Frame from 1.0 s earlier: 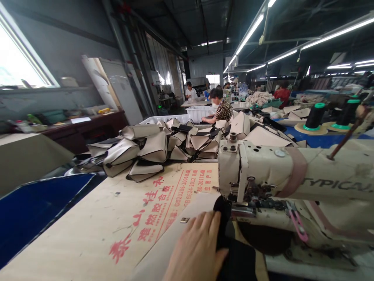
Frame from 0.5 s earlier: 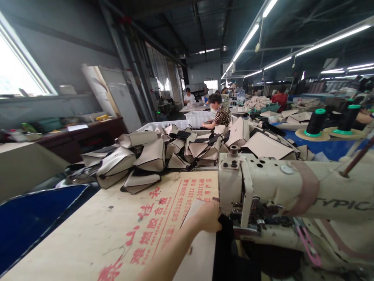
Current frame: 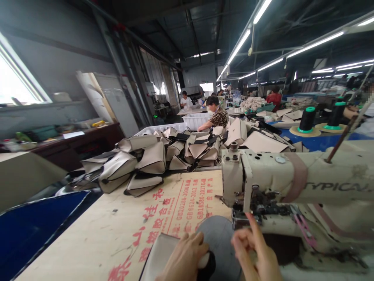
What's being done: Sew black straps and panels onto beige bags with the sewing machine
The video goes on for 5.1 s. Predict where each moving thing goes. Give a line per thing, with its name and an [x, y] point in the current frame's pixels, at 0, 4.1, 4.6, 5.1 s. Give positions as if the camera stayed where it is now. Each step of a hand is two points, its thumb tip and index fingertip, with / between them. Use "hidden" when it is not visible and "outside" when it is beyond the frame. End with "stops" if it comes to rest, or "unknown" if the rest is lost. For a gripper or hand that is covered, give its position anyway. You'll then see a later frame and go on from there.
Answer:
beige bag with black panel and strap: [172, 264] outside outside [231, 276]
left hand: [193, 271]/[202, 263] outside/[208, 260] outside/[220, 252] [225, 255]/[229, 232]
right hand: [236, 238]/[243, 213] [236, 259]/[221, 254] [251, 268]/[229, 263] [247, 246]/[235, 245]

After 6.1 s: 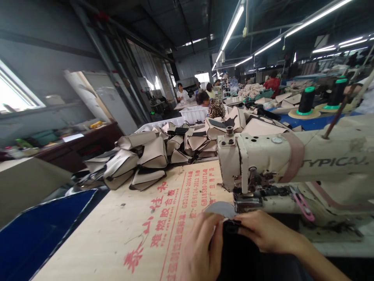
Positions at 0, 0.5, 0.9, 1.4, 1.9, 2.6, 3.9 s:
beige bag with black panel and strap: [234, 256] [234, 256] [238, 262] [240, 253] [231, 256] [234, 258] [235, 245]
left hand: [220, 228]/[226, 221] [222, 207]/[222, 216] [224, 241]/[227, 221] [231, 232]/[239, 223] [222, 274]/[247, 256] [227, 233]/[227, 234] [227, 220]/[234, 219]
right hand: [237, 232]/[232, 235] [237, 231]/[232, 235] [240, 233]/[233, 236] [245, 233]/[238, 235] [247, 274]/[248, 279] [244, 239]/[238, 241] [240, 222]/[234, 225]

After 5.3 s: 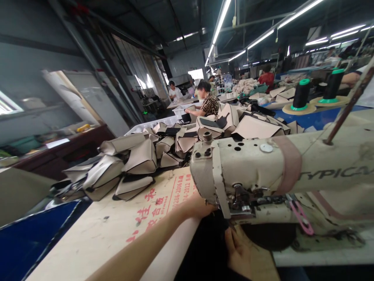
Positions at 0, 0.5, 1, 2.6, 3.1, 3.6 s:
beige bag with black panel and strap: [196, 250] [189, 257] [181, 264] [183, 252] [188, 251] [187, 256]
right hand: [227, 230]/[216, 231] [228, 224]/[220, 220] [230, 223]/[220, 222] [226, 219]/[221, 218] unknown

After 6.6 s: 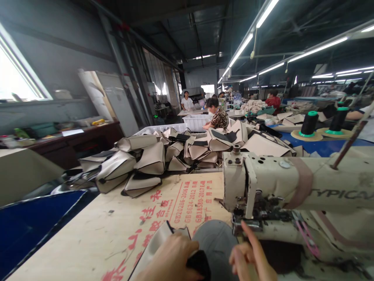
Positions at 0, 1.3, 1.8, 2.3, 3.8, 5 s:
beige bag with black panel and strap: [167, 258] [178, 247] outside outside [169, 232] [169, 232]
left hand: outside/[190, 260] [202, 232]/[201, 228] outside outside unknown
right hand: [230, 252]/[241, 220] [232, 226]/[229, 225] [276, 251]/[267, 238] [270, 235]/[266, 219] [299, 227]/[293, 215] [252, 223]/[253, 226]

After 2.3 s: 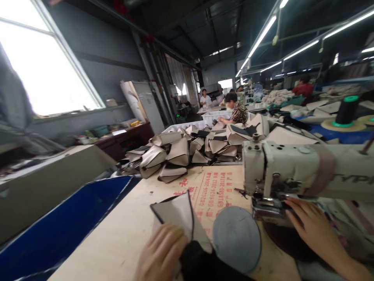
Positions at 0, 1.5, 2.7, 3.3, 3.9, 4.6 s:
beige bag with black panel and strap: [184, 238] [196, 205] stops
right hand: [288, 217]/[285, 204] [319, 212]/[314, 202] [270, 205]/[270, 208] [274, 201]/[274, 202] [273, 202]/[273, 207] [271, 204]/[272, 209]

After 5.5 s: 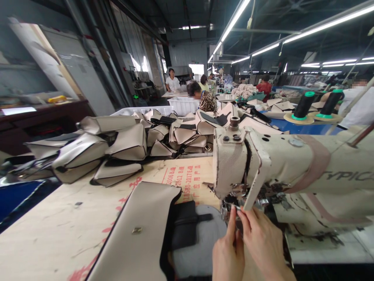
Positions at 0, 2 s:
small metal bobbin: [238, 212] [217, 235]
left hand: [237, 234]/[231, 211] [221, 238]/[214, 224]

